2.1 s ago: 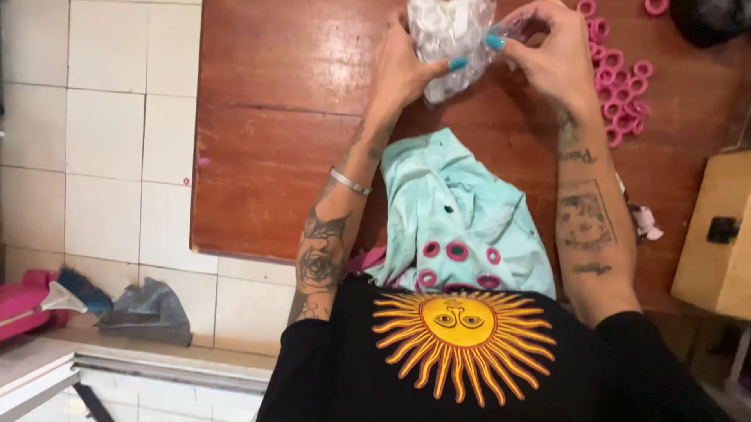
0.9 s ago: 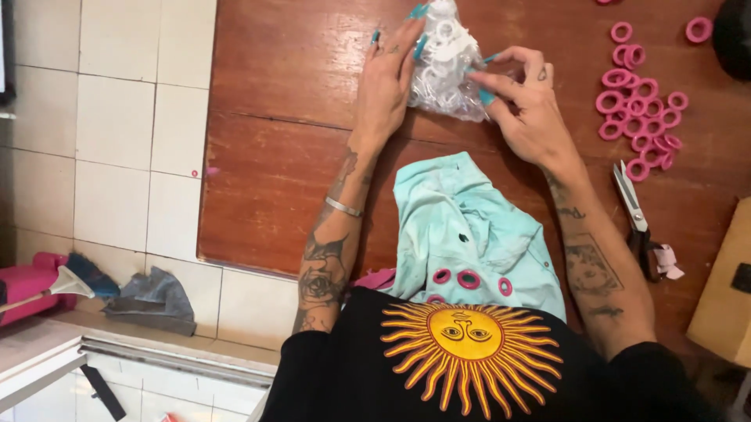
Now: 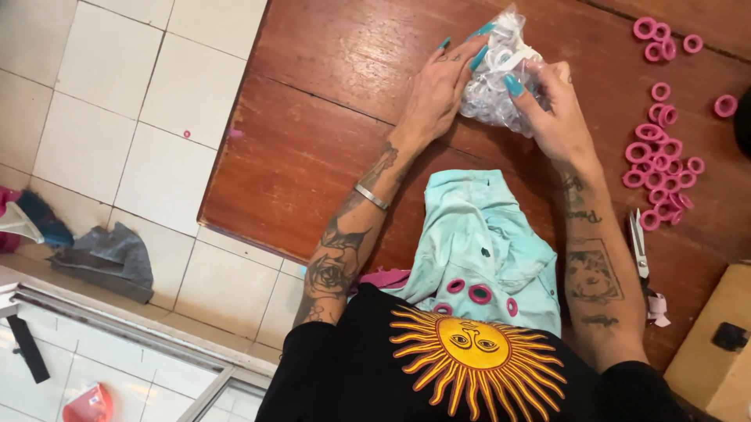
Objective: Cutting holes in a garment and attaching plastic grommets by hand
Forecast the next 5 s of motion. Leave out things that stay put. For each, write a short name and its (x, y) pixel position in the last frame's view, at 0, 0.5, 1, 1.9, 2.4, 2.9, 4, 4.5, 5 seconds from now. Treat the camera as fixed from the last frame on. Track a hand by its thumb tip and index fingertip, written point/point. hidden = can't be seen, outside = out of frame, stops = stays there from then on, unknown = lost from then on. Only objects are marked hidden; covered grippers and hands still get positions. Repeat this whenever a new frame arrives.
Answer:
clear plastic bag of white washers: (499, 76) (499, 72) (507, 70) (507, 72) (513, 68) (503, 46) hidden (523, 103) hidden
small bunch of white and clear washers: hidden hidden hidden hidden (550, 105) (564, 112) hidden hidden hidden
left hand: (469, 65)/(489, 40) (457, 62)/(460, 58) (475, 74)/(488, 58) (470, 83)/(479, 65) (484, 47)/(489, 26) (514, 60)/(510, 14) (462, 220)/(435, 188) (467, 263)/(440, 248) (474, 273)/(464, 253)
right hand: (513, 89)/(516, 67) (547, 56)/(530, 81) (538, 55)/(517, 70) (540, 54)/(526, 92) (574, 89)/(549, 105) (603, 85)/(614, 84) (690, 219)/(688, 250) (696, 198)/outside unknown

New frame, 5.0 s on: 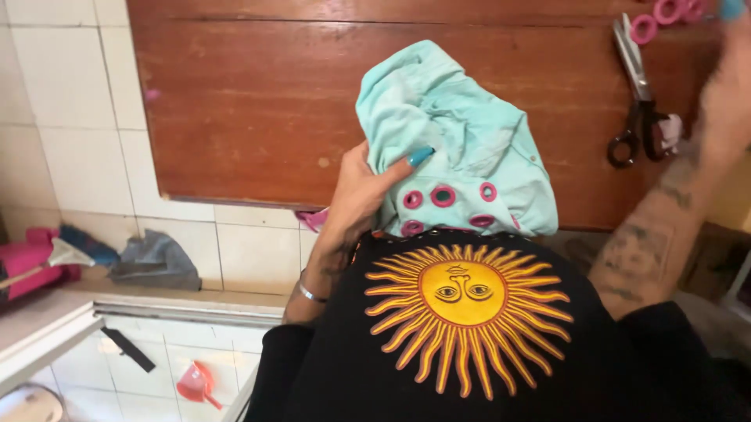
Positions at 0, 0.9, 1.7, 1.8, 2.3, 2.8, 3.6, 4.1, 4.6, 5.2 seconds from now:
mint green garment with pink grommets: (452, 147) (435, 139) (425, 139) (421, 142) (430, 205) (460, 234) (462, 244) (450, 219) (460, 210) (453, 207)
pink plastic grommet: hidden hidden (410, 162) (407, 168) hidden hidden (431, 301) hidden hidden (435, 212)
left hand: (420, 159)/(412, 142) (405, 162)/(400, 163) (412, 169)/(397, 159) (413, 170)/(399, 161) (383, 231)/(385, 213) (404, 345)/(411, 329) (407, 305)/(403, 294) (424, 208)/(416, 198) (430, 215)/(418, 188) (406, 227)/(408, 214)

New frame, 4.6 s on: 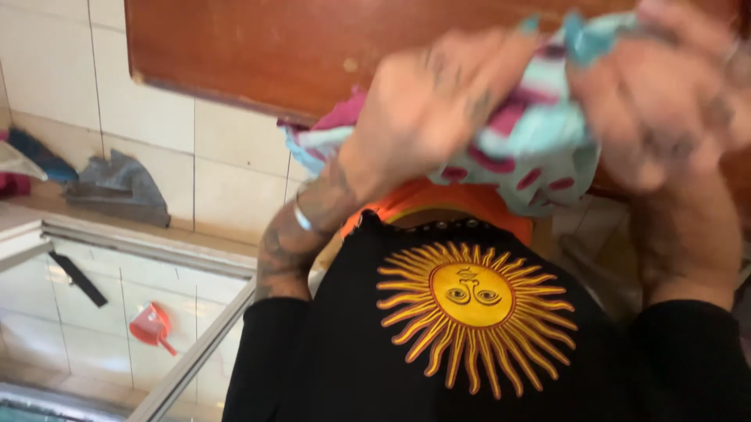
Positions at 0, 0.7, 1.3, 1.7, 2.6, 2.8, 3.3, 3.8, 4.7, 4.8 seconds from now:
mint green garment with pink grommets: (528, 129) (543, 103) (554, 68) (600, 34) outside outside outside outside (584, 3) (589, 1)
pink plastic grommet: hidden (543, 85) (529, 42) outside outside outside outside outside outside outside
left hand: (533, 89)/(531, 38) (520, 78)/(521, 63) (497, 37)/(503, 24) outside outside outside outside outside outside outside
right hand: (573, 69)/(585, 63) (609, 162)/(599, 123) unknown

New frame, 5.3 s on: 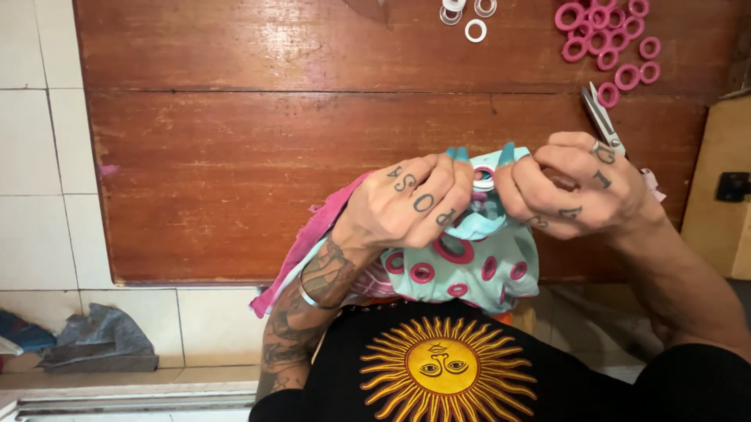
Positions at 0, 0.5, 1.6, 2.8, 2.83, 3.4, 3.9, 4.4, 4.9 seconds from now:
mint green garment with pink grommets: (460, 249) (450, 259) (478, 284) (493, 283) (494, 283) (499, 269) (506, 282) (512, 288) (500, 297)
pink plastic grommet: (483, 177) hidden (493, 204) (498, 235) (498, 236) (502, 217) (508, 233) (511, 249) (504, 244)
white plastic washer: (483, 181) (469, 177) (497, 231) (508, 258) (508, 257) (510, 236) (517, 262) (526, 287) (521, 278)
left hand: (468, 173)/(468, 167) (464, 175)/(453, 173) (484, 216)/(464, 219) (476, 247)/(484, 232) (478, 249)/(484, 233) (488, 237)/(479, 226) (490, 258)/(483, 237) (505, 277)/(491, 247) (478, 251)/(487, 243)
right hand: (545, 170)/(507, 166) (526, 158)/(520, 152) (550, 196)/(524, 194) (529, 236)/(550, 229) (530, 236)/(550, 229) (537, 249)/(531, 240) (528, 221)/(537, 212) (548, 258)/(560, 212) (520, 252)/(511, 229)

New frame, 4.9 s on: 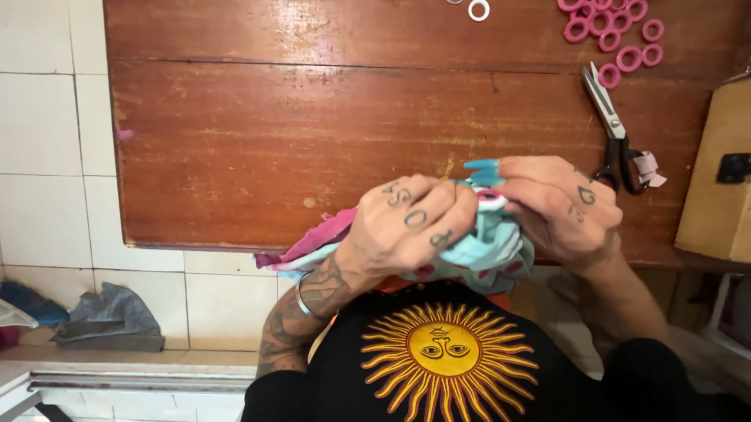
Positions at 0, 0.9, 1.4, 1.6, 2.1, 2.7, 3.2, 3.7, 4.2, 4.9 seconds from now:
mint green garment with pink grommets: (481, 244) (449, 204) (445, 197) (478, 195) (439, 184) (433, 157) (430, 148) (423, 135) (434, 162) (447, 136)
pink plastic grommet: (488, 196) (463, 160) (445, 162) (506, 169) (448, 134) (443, 130) (438, 130) (438, 130) (444, 131) (446, 107)
left hand: (459, 193)/(470, 191) (447, 160)/(456, 154) (409, 121)/(426, 106) (441, 178)/(462, 137) (383, 106)/(396, 104) (373, 94)/(353, 74) (401, 176)/(428, 95) (376, 82)/(353, 25) (360, 125)/(348, 130) (384, 103)/(393, 99)
right hand: (502, 201)/(495, 183) (492, 115)/(493, 116) (494, 120)/(495, 91) (559, 74)/(583, 28) (537, 37)/(557, 39) (468, 195)/(483, 136) (451, 168)/(455, 101) (451, 165)/(457, 104) (460, 160)/(461, 100) (434, 237)/(419, 196)

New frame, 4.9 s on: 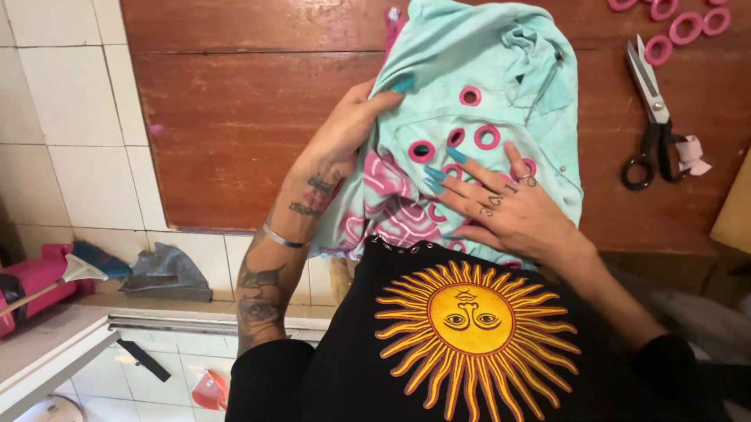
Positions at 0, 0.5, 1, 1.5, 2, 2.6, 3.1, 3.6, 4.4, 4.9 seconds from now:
mint green garment with pink grommets: (469, 131) (488, 164) (486, 156) (480, 138) (472, 135) (467, 141) stops
black-handled scissors: (658, 111) (658, 111) (662, 134) (660, 174) (625, 159) (557, 143) (550, 141) (585, 144) (524, 205) (523, 201)
pink plastic grommet: (471, 96) (477, 127) (480, 125) (476, 119) (475, 118) (472, 118) (474, 118) (474, 121) stops
left hand: (403, 97)/(414, 89) (418, 142)/(419, 138) (424, 140)/(424, 132) (416, 129)/(418, 123) (420, 119)/(424, 114) (418, 122)/(424, 117) (423, 123)/(428, 115) (415, 124)/(424, 115) (411, 142)/(420, 125) (413, 138)/(420, 125)
right hand: (453, 234)/(438, 194) (624, 200)/(635, 177) (662, 190)/(703, 164) (679, 212)/(691, 193) (675, 197)/(692, 153) (610, 131)/(624, 127) (614, 112)/(626, 134) (648, 183)/(664, 138) (535, 254)/(549, 245) (531, 250)/(554, 242)

